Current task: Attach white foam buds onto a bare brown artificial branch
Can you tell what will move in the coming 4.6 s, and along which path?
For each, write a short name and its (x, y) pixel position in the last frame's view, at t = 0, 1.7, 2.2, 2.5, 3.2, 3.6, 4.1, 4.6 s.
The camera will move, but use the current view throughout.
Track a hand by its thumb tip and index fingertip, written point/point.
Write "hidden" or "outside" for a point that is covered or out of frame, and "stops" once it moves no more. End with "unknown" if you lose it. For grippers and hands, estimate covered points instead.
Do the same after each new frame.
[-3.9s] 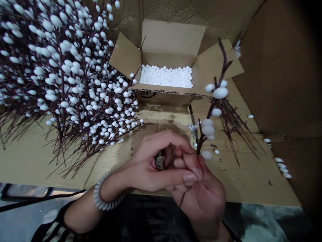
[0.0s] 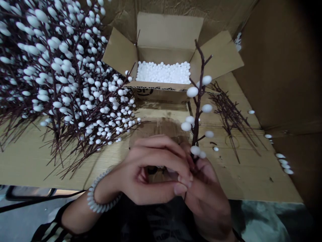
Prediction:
brown artificial branch with white foam buds: (196, 128) (190, 126) (187, 127) (191, 125) (192, 125) (194, 124) (190, 125) (190, 124)
left hand: (194, 194)/(191, 187) (195, 186)/(198, 183) (195, 181)/(204, 174) (192, 182)/(198, 181) (206, 222)/(184, 181) (195, 184)/(191, 182) (205, 203)/(177, 181) (198, 183)/(191, 171)
right hand: (179, 175)/(184, 168) (184, 170)/(180, 157) (180, 167)/(179, 159) (174, 168)/(186, 161) (167, 165)/(179, 162) (172, 172)/(186, 167) (170, 167)/(180, 164) (172, 161)/(179, 158)

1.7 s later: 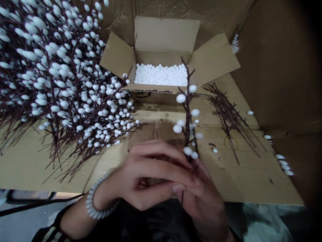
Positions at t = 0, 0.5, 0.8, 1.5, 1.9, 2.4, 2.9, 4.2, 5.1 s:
brown artificial branch with white foam buds: (188, 129) (185, 130) (189, 128) (190, 128) (191, 127) (188, 127) (187, 127) (193, 128) (196, 127)
left hand: (192, 191)/(195, 187) (192, 185)/(201, 178) (190, 186)/(195, 185) (204, 227)/(181, 185) (193, 188)/(189, 186) (202, 207)/(175, 184) (196, 186)/(189, 175) (183, 177)/(188, 176) (181, 178)/(188, 175)
right hand: (182, 174)/(179, 160) (177, 171)/(177, 162) (172, 172)/(185, 164) (165, 169)/(177, 165) (170, 176)/(184, 170) (168, 171)/(179, 167) (170, 165)/(177, 161) (173, 165)/(183, 165) unknown

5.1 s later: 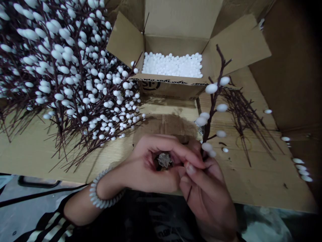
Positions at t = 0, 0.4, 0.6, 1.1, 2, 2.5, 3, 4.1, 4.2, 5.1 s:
brown artificial branch with white foam buds: (213, 123) (215, 123) (215, 123) (223, 123) (236, 126) (253, 132) (244, 129) (226, 133) stops
left hand: (193, 178)/(202, 176) (196, 183)/(197, 179) (196, 184)/(197, 177) (203, 185)/(203, 159) (201, 165)/(182, 158) (203, 201)/(221, 153) unknown

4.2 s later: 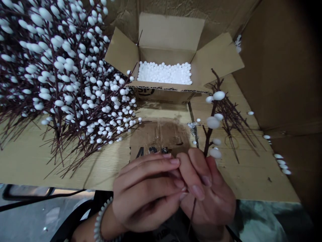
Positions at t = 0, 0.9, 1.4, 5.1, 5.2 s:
brown artificial branch with white foam buds: (210, 132) (211, 132) (222, 131) (176, 137) (182, 133)
left hand: (182, 188)/(179, 189) (185, 204)/(169, 181) (173, 187)/(164, 169) (146, 142)/(164, 151) (138, 143)/(151, 146)
right hand: (210, 152)/(207, 184) (227, 157)/(218, 188) (237, 168)/(225, 190) (179, 176)/(150, 182) (182, 170)/(152, 169)

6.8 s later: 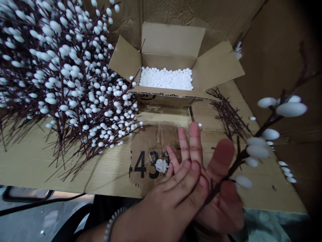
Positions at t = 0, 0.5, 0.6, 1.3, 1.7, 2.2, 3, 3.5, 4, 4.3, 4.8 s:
brown artificial branch with white foam buds: (254, 141) (248, 138) (257, 134) (254, 125) (252, 134) (230, 133) (237, 137) (230, 130) (227, 128) (229, 129) (239, 131)
left hand: outside/(211, 180) (206, 236)/(203, 177) (205, 240)/(187, 158) (199, 208)/(183, 153) (159, 171)/(162, 128) (161, 170)/(149, 162) (181, 169)/(164, 159) (170, 143)/(169, 144) (158, 140)/(161, 165) (175, 154)/(178, 145) (181, 160)/(190, 155)
right hand: (229, 174)/(228, 144) (238, 161)/(237, 131) (249, 165)/(251, 136) (260, 159)/(272, 129) (255, 158)/(238, 159) (213, 152)/(199, 172) (195, 157)/(185, 156) (191, 151)/(181, 154) (189, 148)/(183, 152) (188, 148)/(180, 144) (190, 154)/(182, 147)

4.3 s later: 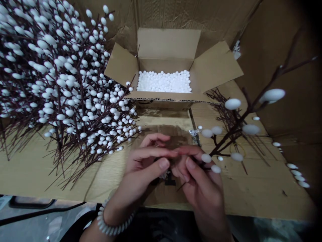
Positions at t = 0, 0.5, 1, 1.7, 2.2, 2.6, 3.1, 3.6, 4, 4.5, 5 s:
brown artificial branch with white foam buds: (228, 136) (238, 139) (252, 149) (248, 145) (250, 148) (252, 150) (252, 156) (251, 157) (247, 166) (246, 165) (246, 163)
left hand: (172, 163)/(175, 153) (179, 168)/(188, 164) (172, 164)/(183, 161) (173, 167)/(184, 164) (170, 168)/(184, 164) (171, 172)/(186, 168) (173, 178)/(195, 169) (182, 185)/(191, 177) (195, 197)/(185, 184) (188, 187)/(187, 183) (191, 193)/(187, 185)
right hand: (186, 155)/(178, 152) (188, 163)/(180, 155) (183, 163)/(185, 156) (182, 162)/(186, 161) (182, 164)/(184, 161) (187, 167)/(185, 164) (187, 177)/(191, 171) (188, 177)/(190, 171) (181, 180)/(185, 180) (186, 178)/(187, 177) (191, 180)/(190, 180)

